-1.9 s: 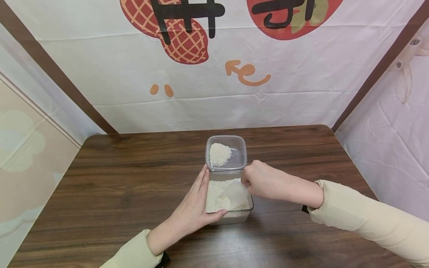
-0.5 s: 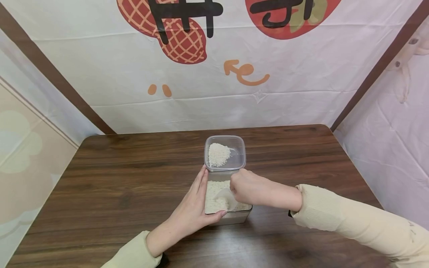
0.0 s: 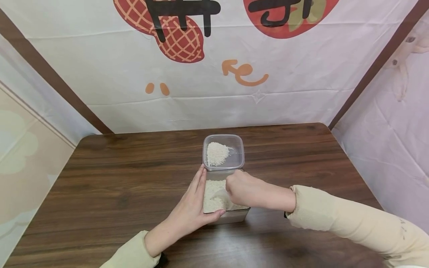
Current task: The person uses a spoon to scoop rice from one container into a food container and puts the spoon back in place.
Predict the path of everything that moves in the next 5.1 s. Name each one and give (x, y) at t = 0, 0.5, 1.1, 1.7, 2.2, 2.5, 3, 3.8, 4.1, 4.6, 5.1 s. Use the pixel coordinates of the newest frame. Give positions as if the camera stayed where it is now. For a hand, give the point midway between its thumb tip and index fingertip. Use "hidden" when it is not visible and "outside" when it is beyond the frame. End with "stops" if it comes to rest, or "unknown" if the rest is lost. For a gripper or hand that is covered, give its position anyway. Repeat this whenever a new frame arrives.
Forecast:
translucent plastic scoop: (223, 198) (225, 197) (224, 201) (224, 200) (227, 199) (227, 196) (229, 192) (233, 185) (233, 181) (233, 172) (234, 161)
right hand: (227, 194) (234, 190) (228, 197) (232, 195) (234, 194) (235, 192) (238, 190) (243, 185) (245, 182) (245, 174) (245, 165)

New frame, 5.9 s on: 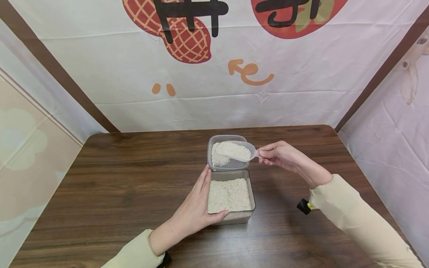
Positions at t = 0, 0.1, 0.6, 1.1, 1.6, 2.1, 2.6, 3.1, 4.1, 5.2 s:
translucent plastic scoop: (240, 151) (240, 151) (238, 153) (236, 157) (236, 157) (237, 158) (237, 157) (239, 155) (244, 152) (251, 150)
right hand: (248, 154) (248, 153) (245, 154) (242, 156) (242, 156) (241, 156) (240, 155) (242, 152) (248, 150) (259, 149)

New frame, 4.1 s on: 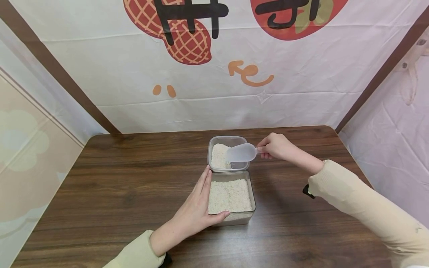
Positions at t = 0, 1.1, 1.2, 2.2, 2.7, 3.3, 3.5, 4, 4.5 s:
translucent plastic scoop: (245, 153) (251, 151) (252, 151) (254, 161) (251, 172) (246, 179) (245, 180) (240, 181) (238, 184)
right hand: (248, 150) (259, 150) (260, 150) (263, 158) (261, 168) (259, 174) (260, 175) (255, 171) (249, 175)

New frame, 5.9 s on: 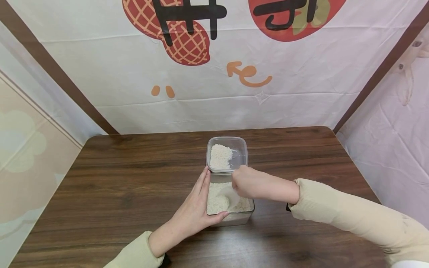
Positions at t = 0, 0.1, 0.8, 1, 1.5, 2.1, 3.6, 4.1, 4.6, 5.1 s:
right hand: (233, 186) (230, 188) (227, 190) (228, 191) (233, 195) (228, 196) (238, 191) (240, 188) (243, 189) (246, 188)

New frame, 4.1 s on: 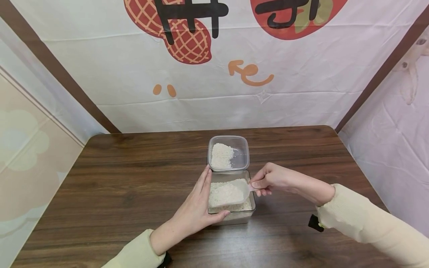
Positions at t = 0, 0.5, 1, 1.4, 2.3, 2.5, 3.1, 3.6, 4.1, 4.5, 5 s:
translucent plastic scoop: (233, 194) (236, 192) (237, 189) (238, 184) (239, 167) (239, 163) (244, 151) (247, 147) (249, 146) stops
right hand: (242, 187) (245, 188) (247, 187) (249, 185) (251, 171) (251, 168) (254, 157) (255, 154) (258, 152) stops

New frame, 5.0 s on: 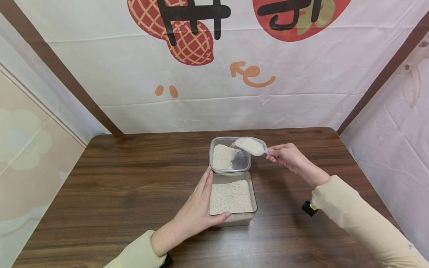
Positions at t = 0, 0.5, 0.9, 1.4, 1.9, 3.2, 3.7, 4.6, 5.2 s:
translucent plastic scoop: (253, 147) (253, 148) (251, 147) (250, 146) (252, 146) (253, 143) (254, 138) (253, 141) (254, 146)
right hand: (260, 151) (258, 152) (254, 152) (252, 149) (251, 149) (256, 146) (259, 140) (260, 141) (262, 145)

